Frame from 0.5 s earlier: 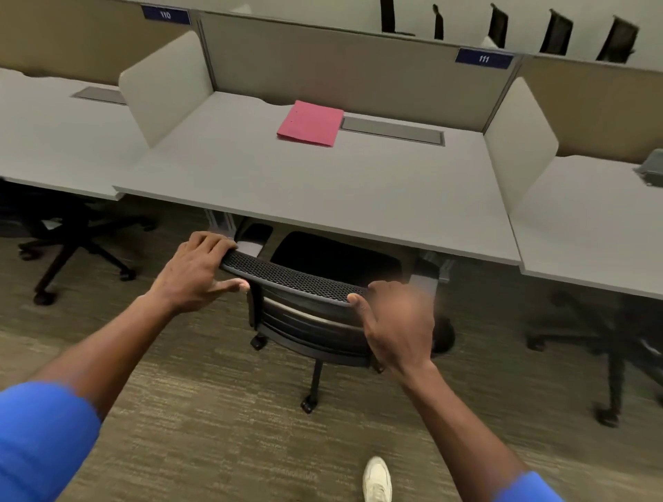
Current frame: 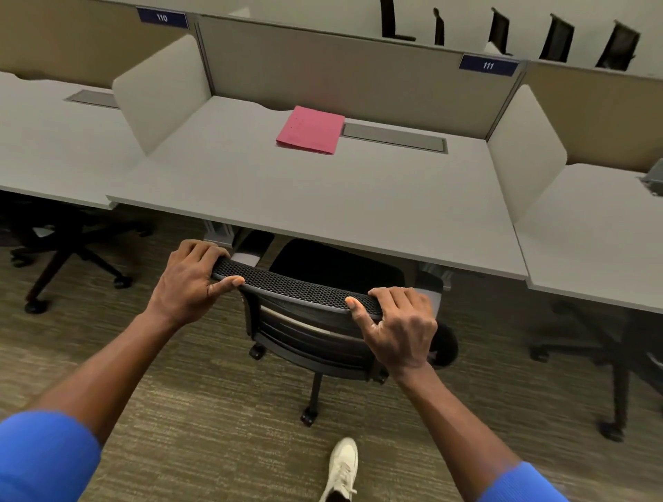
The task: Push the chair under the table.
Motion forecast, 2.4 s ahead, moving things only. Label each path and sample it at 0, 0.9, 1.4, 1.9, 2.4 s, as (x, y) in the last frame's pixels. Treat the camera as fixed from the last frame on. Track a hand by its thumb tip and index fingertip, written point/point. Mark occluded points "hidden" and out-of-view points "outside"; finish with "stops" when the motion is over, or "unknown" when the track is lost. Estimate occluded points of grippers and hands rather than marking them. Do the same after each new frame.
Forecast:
black mesh office chair: (314, 316) (326, 250) (320, 238) (310, 234) (311, 237)
left hand: (238, 275)/(224, 260) (269, 221)/(250, 214) (271, 208)/(252, 203) (267, 200)/(249, 197) (269, 202)/(247, 196)
right hand: (354, 298)/(375, 298) (363, 235)/(381, 234) (371, 219)/(382, 222) (368, 209)/(380, 218) (365, 211)/(380, 221)

